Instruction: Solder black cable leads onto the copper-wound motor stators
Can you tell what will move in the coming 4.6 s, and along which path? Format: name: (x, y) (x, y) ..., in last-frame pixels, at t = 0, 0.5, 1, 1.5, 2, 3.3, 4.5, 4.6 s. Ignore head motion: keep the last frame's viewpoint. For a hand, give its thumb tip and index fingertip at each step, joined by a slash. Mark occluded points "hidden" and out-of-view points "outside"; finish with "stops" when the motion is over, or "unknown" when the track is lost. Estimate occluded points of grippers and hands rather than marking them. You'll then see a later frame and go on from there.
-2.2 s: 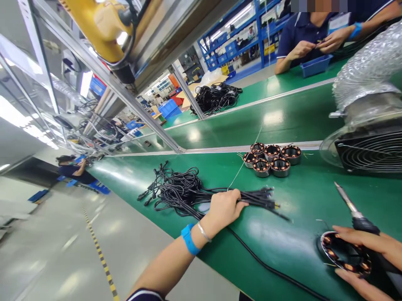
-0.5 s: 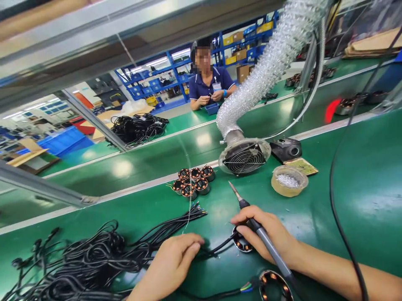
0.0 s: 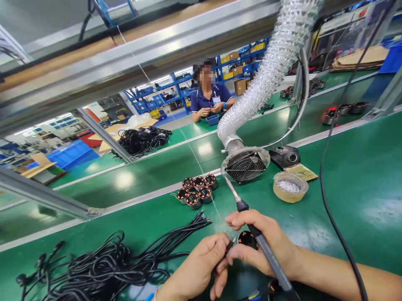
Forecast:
soldering iron: (259, 238) (253, 239) (245, 244) (251, 241) (275, 235) (281, 246) (251, 242) (252, 242)
black cable: (217, 259) (188, 251) (187, 250) (183, 249) (186, 249) stops
thin silver solder wire: (202, 174) (208, 172) (203, 168) (195, 168) stops
left hand: (228, 237)/(231, 261) (225, 231)/(228, 241) (230, 237)/(232, 249) (230, 236)/(228, 250) (227, 231)/(225, 244) (226, 232)/(225, 247) (228, 233)/(229, 248) (229, 234)/(229, 248)
right hand: (234, 246)/(233, 228) (236, 237)/(232, 228) (231, 239)/(222, 235) (233, 234)/(226, 235) (253, 227)/(238, 213) (261, 243)/(246, 239) (234, 230)/(223, 232) (234, 231)/(223, 233)

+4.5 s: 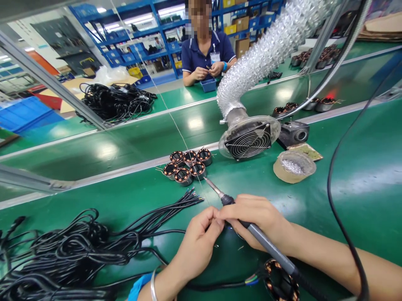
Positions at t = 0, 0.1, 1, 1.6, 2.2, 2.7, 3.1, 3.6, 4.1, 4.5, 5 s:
soldering iron: (254, 230) (255, 230) (258, 233) (257, 233) (323, 236) (313, 233) (314, 257) (322, 252) (279, 238) (271, 241) (270, 245)
left hand: (224, 216)/(223, 229) (225, 216)/(224, 229) (228, 217)/(220, 231) (227, 214)/(219, 226) (224, 218)/(222, 228) (225, 218)/(222, 230) (227, 217)/(222, 231) (227, 217)/(222, 231) (225, 216)/(221, 236) (227, 221)/(224, 236) (229, 229)/(231, 240)
right hand: (233, 215)/(220, 217) (233, 215)/(220, 219) (237, 220)/(223, 220) (237, 218)/(226, 213) (282, 227)/(267, 219) (277, 229)/(264, 224) (280, 246)/(262, 236) (287, 244)/(267, 233) (250, 220)/(237, 217) (249, 226)/(235, 228) (244, 228)/(232, 228)

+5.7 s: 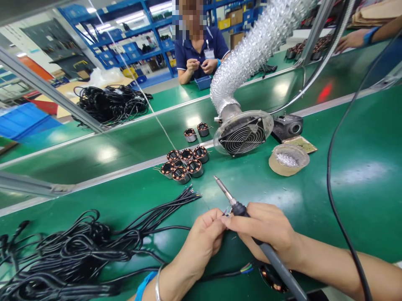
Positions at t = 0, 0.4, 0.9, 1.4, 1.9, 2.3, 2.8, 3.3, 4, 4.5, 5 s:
soldering iron: (263, 244) (263, 229) (282, 227) (310, 232) (312, 248) (320, 253) (341, 243) (320, 209) (253, 217) (249, 212) (249, 210)
copper-wound stator: hidden (235, 219) (240, 211) (241, 210) (241, 210) (241, 210) (241, 210) (241, 210) (232, 212) (234, 209) (236, 213)
black cable: (178, 227) (179, 226) (182, 227) (183, 227) (183, 227) (184, 227) (185, 227) (183, 227) (173, 227) (170, 228) (170, 229)
thin silver solder wire: (167, 135) (166, 137) (164, 138) (162, 139) (164, 140) (165, 139) (164, 139) (168, 141) (162, 135) (170, 134) (180, 133)
left hand: (231, 212)/(220, 227) (227, 210)/(219, 226) (228, 211)/(222, 227) (226, 214)/(224, 230) (228, 214)/(225, 231) (228, 215)/(225, 231) (229, 215)/(226, 231) (228, 214)/(228, 230) (224, 212)/(221, 222) (226, 211)/(227, 219) (221, 216)/(227, 229)
right hand: (243, 222)/(228, 224) (240, 216)/(230, 214) (257, 213)/(244, 202) (278, 230)/(263, 223) (280, 240)/(259, 234) (287, 247)/(265, 238) (301, 229)/(283, 218) (290, 191)/(283, 181) (234, 216)/(226, 209) (232, 213)/(222, 202) (232, 217)/(218, 201)

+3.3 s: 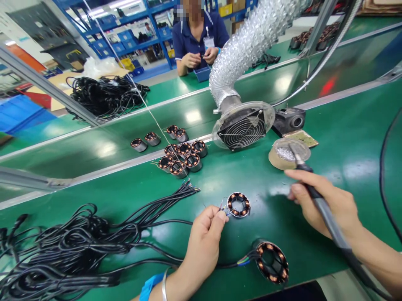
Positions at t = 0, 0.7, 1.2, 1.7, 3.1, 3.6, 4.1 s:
soldering iron: (319, 203) (250, 211) (247, 207) (247, 204) hidden hidden hidden
copper-wound stator: (239, 205) (229, 206) (232, 203) (232, 208) hidden hidden hidden
black cable: (180, 221) (170, 221) (168, 222) (169, 223) (105, 248) (93, 275) outside
black cable: (224, 266) (224, 266) (224, 266) (224, 266) (224, 266) outside hidden
thin silver solder wire: (163, 134) (158, 127) (165, 127) (176, 126) (52, 207) (39, 226) hidden
left hand: (226, 208)/(226, 224) (222, 206)/(219, 216) (223, 206)/(224, 213) (219, 210)/(224, 223) (82, 253)/(108, 232) outside/(74, 286) outside
right hand: (289, 186)/(282, 175) (232, 210)/(224, 204) (229, 208)/(220, 196) (230, 211)/(216, 195) unknown

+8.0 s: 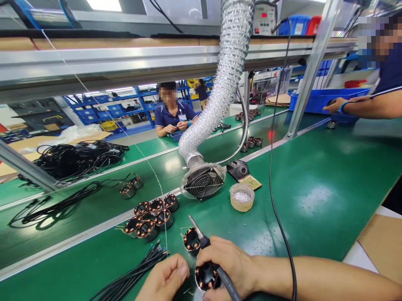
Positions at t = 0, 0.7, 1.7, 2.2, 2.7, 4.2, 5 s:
soldering iron: (217, 263) (221, 263) (220, 265) (219, 268) (219, 267) (226, 250) (212, 266)
copper-wound stator: (208, 275) (210, 272) (210, 271) (209, 272) (209, 274) (219, 259) (210, 259)
thin silver solder wire: (160, 188) (166, 204) (157, 197) (173, 200) (150, 199) hidden (162, 190)
left hand: (195, 260)/(185, 279) (193, 270)/(186, 290) (197, 297)/outside (191, 279)/(187, 292) (196, 265)/(186, 286) outside (185, 263)/(191, 290)
right hand: outside/(199, 268) (213, 284)/(201, 265) (210, 286)/(200, 264) (210, 284)/(200, 267) (210, 286)/(200, 267) (219, 266)/(207, 246) (193, 268)/(183, 263)

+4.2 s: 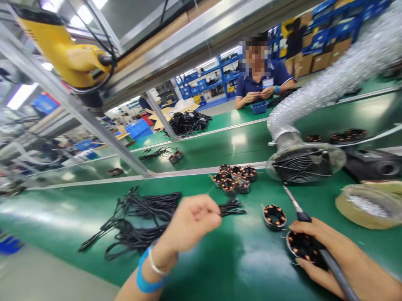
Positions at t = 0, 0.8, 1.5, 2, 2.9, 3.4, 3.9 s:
soldering iron: (319, 247) (315, 254) (300, 254) (299, 248) (379, 273) (394, 267) (387, 265)
copper-wound stator: (305, 248) (299, 242) stops
black cable: (170, 219) (200, 232) (204, 232) (201, 232) (210, 231) (214, 231) (215, 231)
thin silver solder wire: hidden (252, 157) (253, 158) (245, 161) (232, 153) stops
left hand: (214, 220)/(206, 222) (273, 229)/(273, 251) (270, 217)/(266, 233) (273, 236)/(271, 244) (275, 225)/(269, 234) (274, 226)/(271, 236) (274, 226)/(271, 237)
right hand: (302, 253)/(292, 228) (283, 238)/(279, 230) (274, 237)/(273, 232) (280, 231)/(269, 230) (332, 244)/(317, 215) (337, 242)/(326, 237) (334, 243)/(323, 237)

